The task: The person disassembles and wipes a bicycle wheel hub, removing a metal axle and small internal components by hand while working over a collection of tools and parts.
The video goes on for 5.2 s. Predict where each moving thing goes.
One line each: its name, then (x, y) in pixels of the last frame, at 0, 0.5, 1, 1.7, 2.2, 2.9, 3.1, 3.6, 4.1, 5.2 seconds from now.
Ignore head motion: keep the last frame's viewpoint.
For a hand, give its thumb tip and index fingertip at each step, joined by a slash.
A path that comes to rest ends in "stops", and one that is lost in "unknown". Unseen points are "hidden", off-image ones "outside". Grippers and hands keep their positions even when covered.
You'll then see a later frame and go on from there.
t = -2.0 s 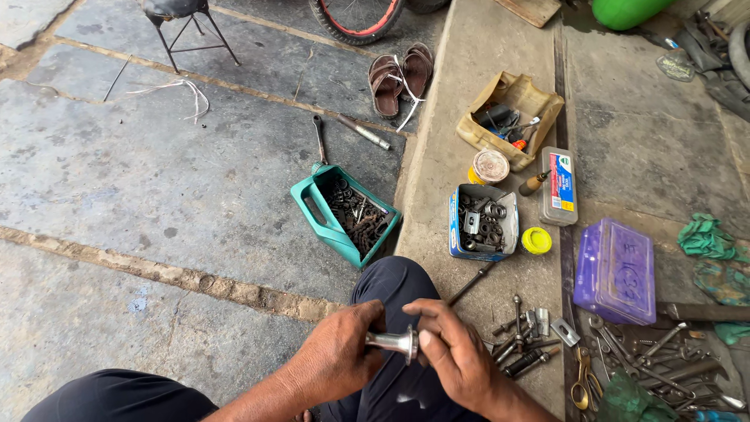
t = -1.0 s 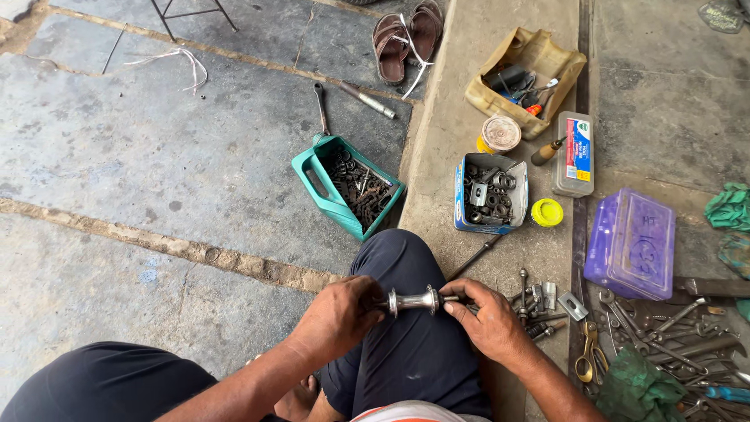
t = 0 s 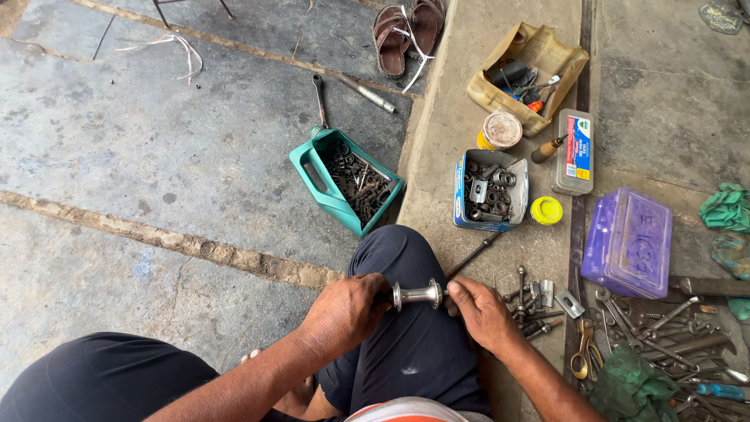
left hand: (388, 308)/(384, 297) (389, 308)/(384, 296) (389, 306)/(384, 297) (391, 308)/(382, 296) (385, 308)/(375, 285) (382, 303)/(380, 293) stops
right hand: (448, 285)/(448, 296) (449, 290)/(448, 297) (448, 284)/(445, 295) (447, 290)/(444, 292) (443, 297)/(441, 287) (443, 289)/(444, 293) (445, 293)/(444, 297) (442, 294)/(440, 294) stops

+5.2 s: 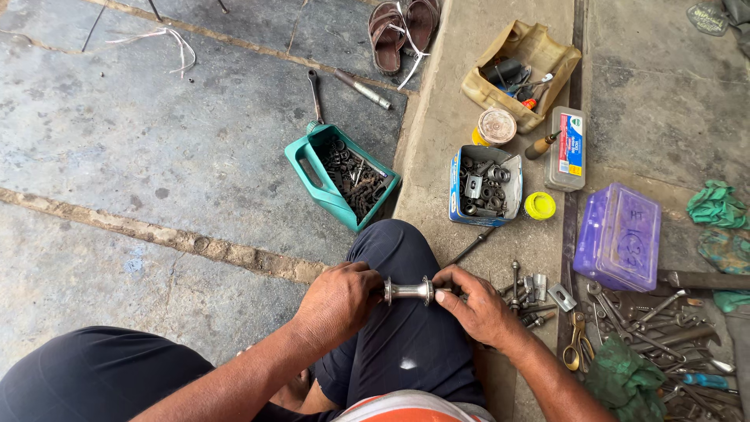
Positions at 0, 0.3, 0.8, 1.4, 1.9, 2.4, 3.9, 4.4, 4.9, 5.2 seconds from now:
silver bicycle wheel hub with axle: (408, 291) (407, 290) (405, 289) (412, 328) (411, 341) (408, 327) (403, 326) (407, 285) (401, 301) (405, 233)
left hand: (380, 298)/(376, 292) (379, 299)/(379, 292) (374, 299)/(364, 292) (381, 344)/(380, 329) (380, 348)/(362, 333) (372, 338)/(360, 340) (354, 287)/(343, 293) (377, 292)/(369, 292) (356, 313)/(353, 310) (362, 250)/(358, 249)
right hand: (438, 293)/(437, 287) (438, 290)/(438, 289) (435, 299)/(438, 281) (442, 326)/(444, 315) (445, 329)/(445, 322) (442, 330)/(441, 318) (440, 313)/(436, 311) (441, 289)/(437, 276) (439, 306)/(440, 301) (438, 241)/(448, 235)

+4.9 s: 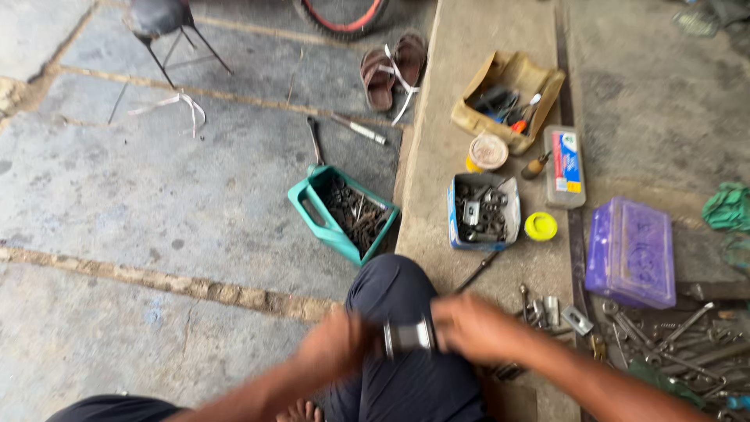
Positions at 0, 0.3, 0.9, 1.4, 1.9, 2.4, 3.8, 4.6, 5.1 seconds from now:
silver bicycle wheel hub with axle: (408, 338) (402, 270) (405, 347) (400, 306) (404, 326) (399, 317) (414, 401) (399, 264) (415, 371)
left hand: (366, 353)/(363, 350) (364, 290)/(360, 289) (366, 362)/(359, 364) (367, 307)/(355, 317) (374, 338)/(368, 342) (371, 330)/(361, 332) (363, 374)/(358, 373) (366, 273)/(363, 269) (384, 385)/(376, 374)
right hand: (444, 340)/(445, 335) (433, 275)/(443, 268) (437, 346)/(439, 340) (441, 300)/(443, 298) (437, 329)/(439, 321) (432, 317)/(434, 310) (445, 390)/(444, 378) (434, 265)/(433, 251) (443, 361)/(449, 362)

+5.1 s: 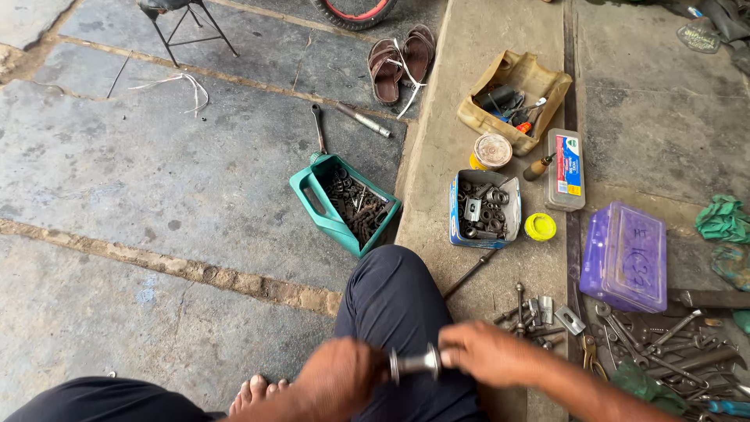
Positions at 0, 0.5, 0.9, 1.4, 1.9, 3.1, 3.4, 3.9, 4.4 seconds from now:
silver bicycle wheel hub with axle: (414, 363) (416, 385) (401, 265) (404, 328) (407, 291) (405, 274) (405, 284) (405, 276) (398, 251)
left hand: (383, 376)/(375, 365) (383, 395)/(371, 390) (368, 277)/(365, 274) (366, 340)/(352, 339) (364, 303)/(356, 301) (362, 286)/(356, 285) (376, 300)/(367, 299) (373, 286)/(368, 285) (358, 254)/(359, 254)
right hand: (443, 355)/(448, 357) (445, 363)/(454, 363) (435, 263)/(437, 263) (439, 326)/(444, 321) (441, 288)/(444, 286) (438, 274)/(445, 276) (436, 287)/(441, 285) (432, 279)/(439, 272) (432, 248)/(436, 244)

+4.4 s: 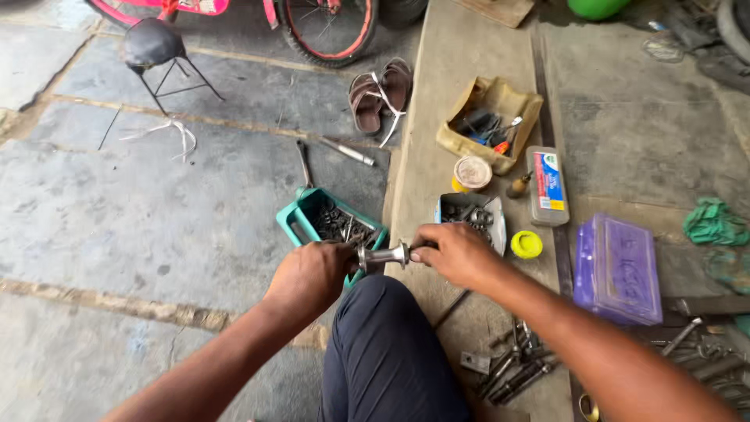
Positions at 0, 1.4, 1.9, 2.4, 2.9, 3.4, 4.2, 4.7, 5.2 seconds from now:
silver bicycle wheel hub with axle: (383, 256) (383, 243) (386, 300) (371, 319) (374, 321) (378, 298) (350, 316) (303, 291) (317, 289)
blue and white tin of small metal parts: (471, 222) (471, 222) (471, 222) (471, 222) (471, 222) (471, 222) (471, 222) (475, 203) (472, 222)
left hand: (343, 261)/(344, 261) (349, 252)/(347, 249) (344, 314)/(345, 302) (330, 329)/(332, 313) (331, 331)/(333, 313) (326, 322)/(332, 274) (363, 331)/(363, 314) (321, 287)/(318, 303) (333, 290)/(331, 299)
right hand: (417, 250)/(422, 246) (419, 252)/(418, 233) (404, 333)/(407, 282) (397, 373)/(413, 295) (416, 346)/(414, 283) (399, 317)/(398, 275) (369, 332)/(359, 292) (465, 246)/(471, 229) (465, 266)/(463, 268)

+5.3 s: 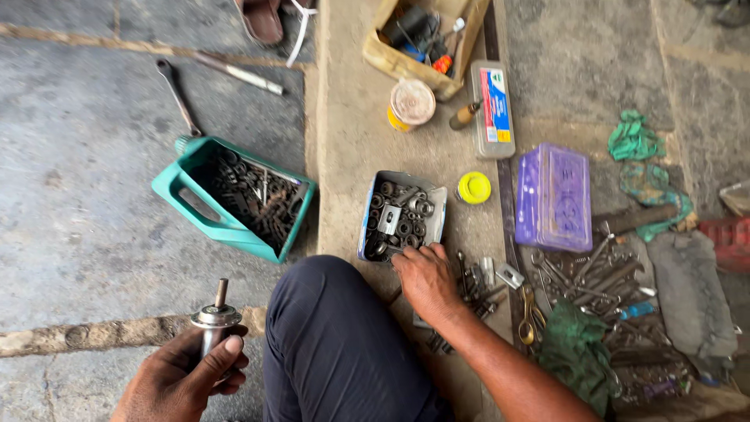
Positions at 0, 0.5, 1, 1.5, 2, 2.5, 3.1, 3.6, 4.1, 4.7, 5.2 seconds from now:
silver bicycle wheel hub with axle: (214, 332) (239, 343) (257, 349) (297, 384) (293, 406) outside (288, 421) (290, 411) (286, 406) (225, 344) (204, 327)
small metal axle nut: hidden hidden hidden (365, 277) (329, 348) (335, 362) hidden hidden hidden (214, 338) (184, 318)
left hand: (237, 335)/(240, 334) (260, 354)/(249, 350) (270, 362)/(270, 359) (308, 400)/(320, 397) outside/(325, 412) outside outside/(296, 417) outside/(291, 402) outside/(285, 407) (252, 357)/(244, 329) (218, 340)/(222, 317)
right hand: (398, 267)/(397, 261) (404, 217)/(404, 206) (409, 203)/(409, 197) (380, 280)/(364, 267) (348, 356)/(338, 343) (334, 376)/(335, 347) (332, 359)/(313, 337) (326, 370)/(308, 353) (287, 332)/(268, 297) (331, 320)/(253, 263) (308, 306)/(243, 240)

